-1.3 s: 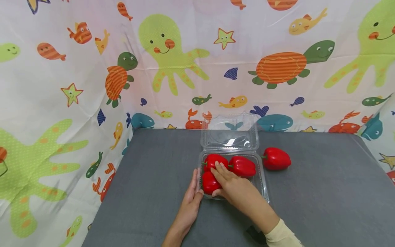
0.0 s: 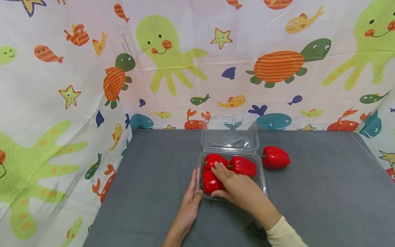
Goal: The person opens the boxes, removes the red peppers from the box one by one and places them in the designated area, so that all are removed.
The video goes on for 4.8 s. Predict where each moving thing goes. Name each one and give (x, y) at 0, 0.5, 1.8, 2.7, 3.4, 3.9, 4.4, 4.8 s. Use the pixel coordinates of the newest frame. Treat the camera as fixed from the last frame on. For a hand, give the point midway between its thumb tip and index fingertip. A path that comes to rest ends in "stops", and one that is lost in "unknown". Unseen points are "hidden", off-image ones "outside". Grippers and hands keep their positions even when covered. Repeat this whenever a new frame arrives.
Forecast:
red bell pepper: (215, 183) (215, 182) (216, 182) (224, 175) (234, 168) (241, 164) (250, 159) (257, 156)
right hand: (213, 181) (212, 183) (214, 181) (224, 174) (235, 167) (242, 165) (251, 161) (259, 158)

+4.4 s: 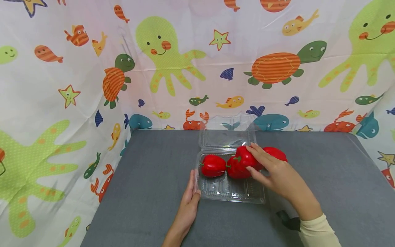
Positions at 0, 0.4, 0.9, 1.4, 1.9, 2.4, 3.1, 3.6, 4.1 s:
red bell pepper: (248, 158) (255, 156) (264, 154) (273, 154) (280, 153) (287, 153) (294, 154) (299, 155) (303, 156)
right hand: (249, 160) (256, 158) (265, 156) (274, 155) (280, 154) (285, 154) (293, 154) (297, 154) (301, 156)

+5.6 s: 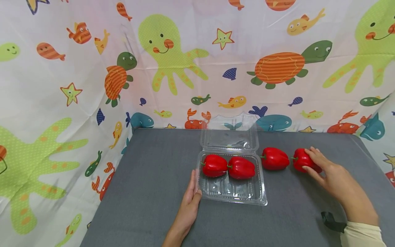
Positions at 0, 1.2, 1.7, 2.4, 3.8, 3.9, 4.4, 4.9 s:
right hand: (303, 159) (302, 161) (302, 162) (284, 160) (242, 172) (240, 172) stops

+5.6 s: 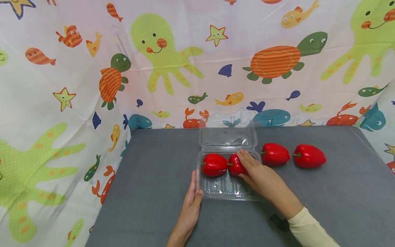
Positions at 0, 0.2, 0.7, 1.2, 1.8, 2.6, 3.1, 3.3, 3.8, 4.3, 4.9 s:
red bell pepper: (241, 165) (241, 165) (240, 165) (240, 165) (242, 163) (251, 161) (260, 160) (264, 160) (272, 163) (276, 166) (278, 170)
right hand: (239, 165) (240, 165) (240, 165) (241, 164) (244, 165) (254, 164) (263, 164) (266, 164) (274, 165) (279, 168) (280, 171)

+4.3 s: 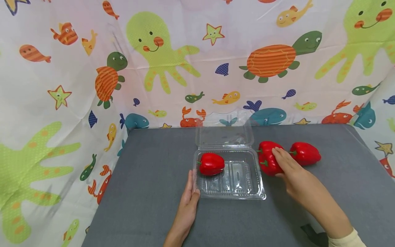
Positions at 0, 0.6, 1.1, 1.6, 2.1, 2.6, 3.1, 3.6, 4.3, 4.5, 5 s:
red bell pepper: (272, 163) (274, 167) (274, 171) (275, 174) (276, 175) stops
right hand: (275, 165) (276, 168) (275, 172) (274, 175) (275, 176) (275, 177) (275, 177) (267, 171) (223, 169) (221, 170) (215, 168)

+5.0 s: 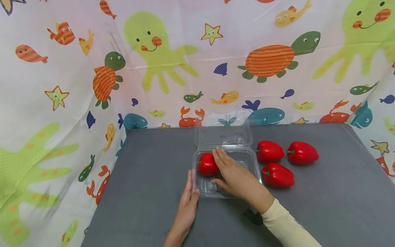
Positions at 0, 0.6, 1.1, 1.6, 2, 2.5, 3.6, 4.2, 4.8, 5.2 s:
red bell pepper: (210, 164) (210, 164) (210, 164) (211, 163) (210, 164) (210, 164) (211, 164) (214, 163) (218, 161) (221, 158)
right hand: (214, 168) (212, 167) (209, 165) (209, 163) (208, 163) (208, 164) (210, 164) (214, 163) (218, 161) (222, 158)

